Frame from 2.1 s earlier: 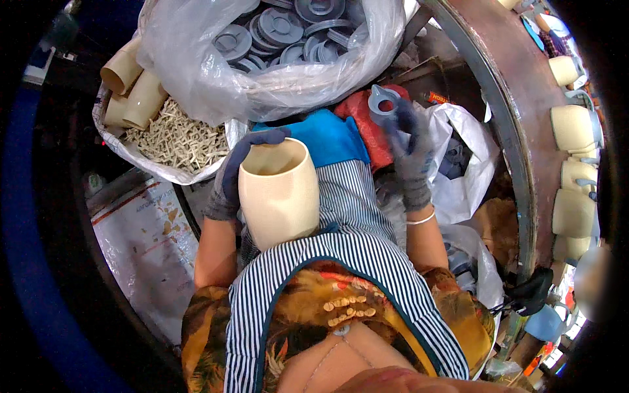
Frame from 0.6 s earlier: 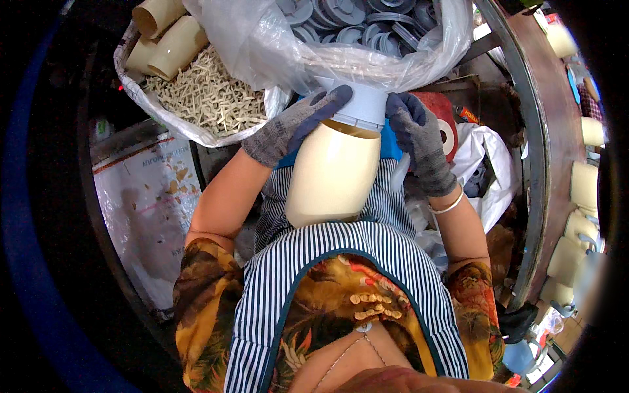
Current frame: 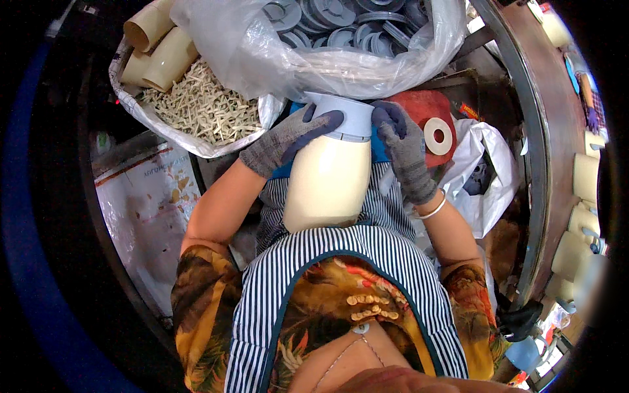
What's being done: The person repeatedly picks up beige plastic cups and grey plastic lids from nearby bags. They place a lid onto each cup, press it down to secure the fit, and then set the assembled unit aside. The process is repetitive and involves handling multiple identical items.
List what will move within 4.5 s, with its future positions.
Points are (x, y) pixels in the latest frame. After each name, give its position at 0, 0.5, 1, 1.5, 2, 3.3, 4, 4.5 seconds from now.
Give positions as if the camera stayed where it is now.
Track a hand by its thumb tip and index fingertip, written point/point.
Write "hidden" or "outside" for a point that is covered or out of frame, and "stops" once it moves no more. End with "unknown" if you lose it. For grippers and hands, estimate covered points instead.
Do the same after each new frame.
beige plastic jug body: (328, 183) (329, 184) (353, 160) (441, 141) (440, 138) (273, 110) (317, 153) (334, 173)
grey spout top with handle: (344, 117) (339, 119) (324, 76) (461, 117) (469, 126) (209, 168) (223, 184) (235, 187)
round grey base lid: hidden hidden hidden hidden hidden (377, 33) (417, 144) (422, 175)
cream ring-shaped roll: (438, 136) (438, 136) (439, 133) hidden (517, 175) (435, 141) stops
left hand: (338, 124)/(343, 104) (333, 118)/(336, 109) (315, 105)/(299, 60) (452, 149)/(459, 90) (495, 113)/(488, 73) (186, 151)/(196, 135) (210, 127)/(243, 122) (243, 127)/(264, 126)
right hand: (376, 121)/(376, 107) (370, 121)/(372, 108) (420, 137)/(435, 121) unknown

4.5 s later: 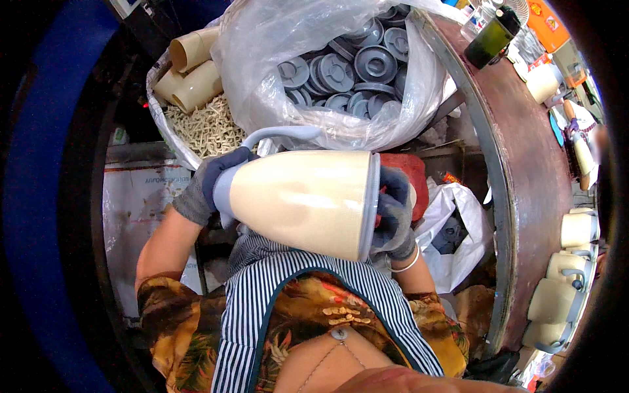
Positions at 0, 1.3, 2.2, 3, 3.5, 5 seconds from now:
beige plastic jug body: (303, 202) (303, 185) (298, 186) (393, 211) (550, 316) hidden
grey spout top with handle: (224, 192) (230, 184) (233, 187) (444, 159) (558, 329) hidden
round grey base lid: (371, 206) (368, 187) (361, 185) hidden hidden hidden
left hand: (242, 153)/(258, 158) (235, 150)/(249, 151) (247, 159)/(262, 156) (399, 134)/(427, 84) (354, 185)/(363, 165) (205, 194)/(206, 191)
right hand: (353, 222)/(362, 189) (361, 205)/(367, 139) (364, 210)/(360, 140) (434, 205)/(452, 171) (556, 260)/(567, 251) (447, 189)/(440, 181)

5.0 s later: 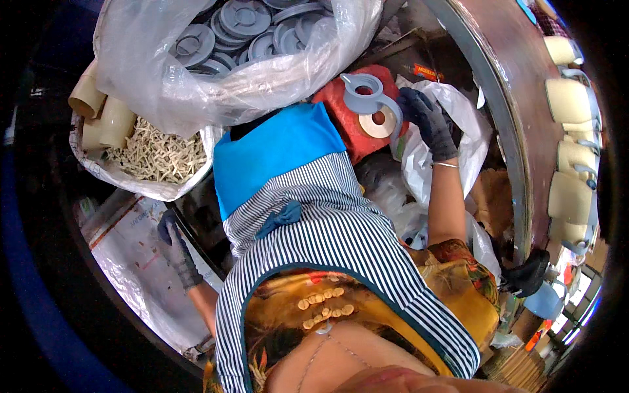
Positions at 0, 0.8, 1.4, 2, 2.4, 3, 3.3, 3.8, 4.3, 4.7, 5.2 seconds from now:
beige plastic jug body: hidden (149, 215) (170, 224) (160, 202) (201, 194) (238, 181) (242, 191) (240, 205) (272, 218) (269, 197) (276, 199)
beige plastic sprue: hidden hidden hidden hidden (204, 183) (234, 171) hidden hidden hidden hidden hidden
left hand: (167, 219)/(168, 213) (140, 217)/(118, 237) (161, 227)/(151, 248) (171, 202)/(157, 193) (188, 229)/(174, 212) (256, 213)/(253, 184) (260, 219)/(247, 205) (147, 173)/(153, 197) (148, 190)/(169, 216) (210, 158)/(236, 118) (265, 157)/(268, 135)
right hand: (413, 100)/(403, 92) (408, 101)/(407, 87) (393, 106)/(389, 88) (367, 134)/(362, 119) (253, 223)/(213, 154) (277, 212)/(246, 143) (271, 222)/(244, 157) (283, 230)/(246, 163) (344, 232)/(267, 161) (305, 188)/(268, 125) (394, 97)/(395, 93)

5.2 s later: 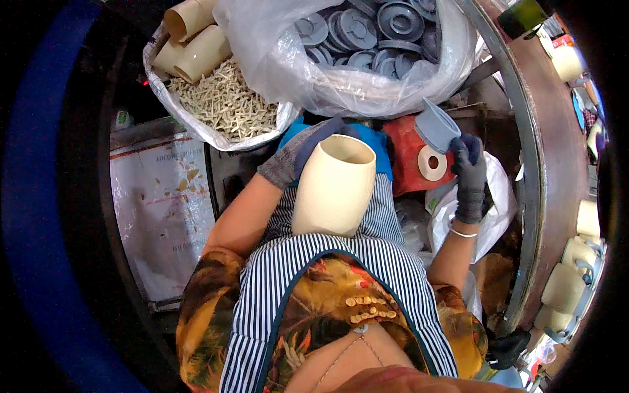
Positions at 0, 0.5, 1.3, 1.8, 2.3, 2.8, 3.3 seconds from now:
beige plastic jug body: (334, 187) (347, 185) (353, 184) (348, 186) (348, 191) stops
grey spout top with handle: (437, 127) (370, 117) (380, 122) (370, 130) (366, 135) stops
left hand: (343, 144)/(350, 127) (336, 108)/(362, 112) (363, 120)/(370, 114) (364, 135)/(362, 122) (367, 136)/(372, 128) stops
right hand: (457, 141)/(458, 139) (406, 121)/(395, 122) (410, 128)/(403, 124) (397, 135)/(395, 127) (390, 139)/(388, 128) stops

